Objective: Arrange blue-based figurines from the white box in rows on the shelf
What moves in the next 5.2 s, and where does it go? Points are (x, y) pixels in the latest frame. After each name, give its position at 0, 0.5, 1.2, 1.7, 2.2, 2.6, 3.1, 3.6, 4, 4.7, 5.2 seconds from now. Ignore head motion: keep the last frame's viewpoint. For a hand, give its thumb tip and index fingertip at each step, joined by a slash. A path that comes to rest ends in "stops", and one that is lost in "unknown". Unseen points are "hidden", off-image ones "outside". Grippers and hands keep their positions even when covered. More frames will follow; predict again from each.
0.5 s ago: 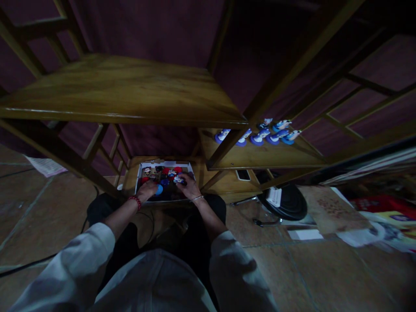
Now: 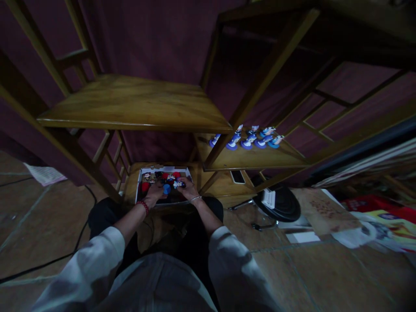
light blue round base: (167, 188) (169, 184) (167, 185) (168, 185) (172, 189) (175, 187) (177, 187) hidden hidden hidden hidden
left hand: (165, 189)/(167, 188) (170, 186)/(170, 187) (167, 186)/(163, 187) (167, 186)/(164, 187) (173, 187)/(171, 186) (175, 188)/(175, 187) (176, 188)/(176, 185) (167, 189)/(167, 187) (160, 198)/(161, 195) (161, 198)/(162, 194) (161, 193)/(165, 188)

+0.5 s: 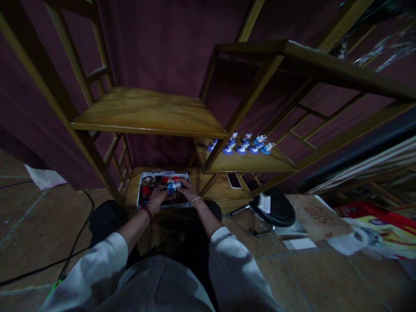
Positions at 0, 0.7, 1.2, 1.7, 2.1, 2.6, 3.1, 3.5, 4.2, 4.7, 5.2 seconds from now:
left hand: (171, 189)/(171, 189) (169, 188)/(165, 189) (168, 188)/(165, 188) (174, 189)/(172, 189) (176, 191)/(175, 190) (176, 190)/(176, 188) (167, 191)/(168, 190) (160, 200)/(162, 197) (161, 200)/(163, 196) (162, 196)/(166, 191) (159, 187)/(162, 185)

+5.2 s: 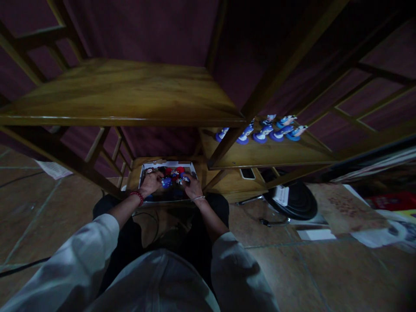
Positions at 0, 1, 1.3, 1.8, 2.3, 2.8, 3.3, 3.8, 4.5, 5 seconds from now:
left hand: (161, 181)/(164, 178) (164, 188)/(166, 186) (164, 186)/(165, 183) (163, 185)/(165, 182) (164, 187)/(166, 186) (165, 193)/(167, 184) (165, 196)/(170, 189) (165, 195)/(171, 186) (171, 191)/(174, 180) (173, 190)/(175, 178)

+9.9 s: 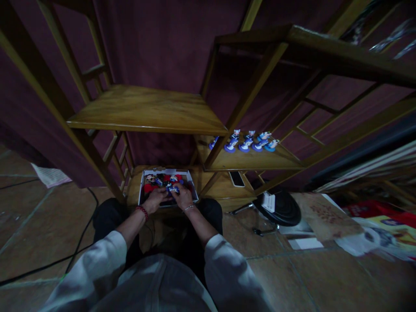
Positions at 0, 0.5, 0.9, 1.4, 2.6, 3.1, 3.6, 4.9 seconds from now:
small white and purple figurine: (174, 189) (176, 186) (177, 185) (176, 191) (231, 213) (256, 218) (262, 215) (251, 203)
purple-blue round base: (169, 189) (170, 186) (171, 188) (169, 194) (224, 218) (248, 222) (252, 218) (246, 207)
left hand: (172, 193)/(171, 191) (170, 188)/(170, 188) (170, 189)/(169, 187) (168, 198)/(167, 189) (222, 218)/(222, 217) (246, 222)/(245, 220) (250, 216)/(251, 215) (245, 206)/(244, 206)
right hand: (173, 191)/(172, 187) (174, 188)/(173, 184) (175, 187)/(175, 182) (174, 193)/(172, 187) (232, 216)/(226, 209) (258, 222)/(251, 214) (263, 218)/(258, 211) (253, 206)/(247, 199)

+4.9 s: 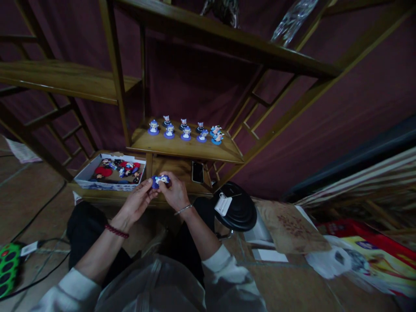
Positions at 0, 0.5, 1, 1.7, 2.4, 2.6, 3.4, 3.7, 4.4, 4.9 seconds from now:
small white and purple figurine: (162, 179) (161, 178) (159, 176) (140, 173) (130, 166) (127, 166) (140, 168) (144, 168) (139, 164) (137, 163)
purple-blue round base: (155, 183) (154, 182) (152, 179) (131, 176) (119, 169) (117, 169) (133, 172) (137, 171) (132, 166) (127, 167)
left hand: (154, 181)/(155, 182) (153, 181)/(153, 179) (151, 179)/(150, 176) (130, 177)/(131, 174) (118, 170)/(119, 165) (115, 169)/(117, 164) (131, 173)/(133, 166) (135, 172)/(137, 165) (129, 168)/(132, 160) (124, 168)/(128, 161)
right hand: (162, 182)/(159, 176) (160, 181)/(158, 174) (157, 179)/(155, 172) (136, 176)/(137, 169) (128, 169)/(129, 162) (125, 168)/(126, 162) (138, 171)/(137, 163) (142, 171)/(140, 163) (138, 167)/(138, 159) (135, 166)/(135, 160)

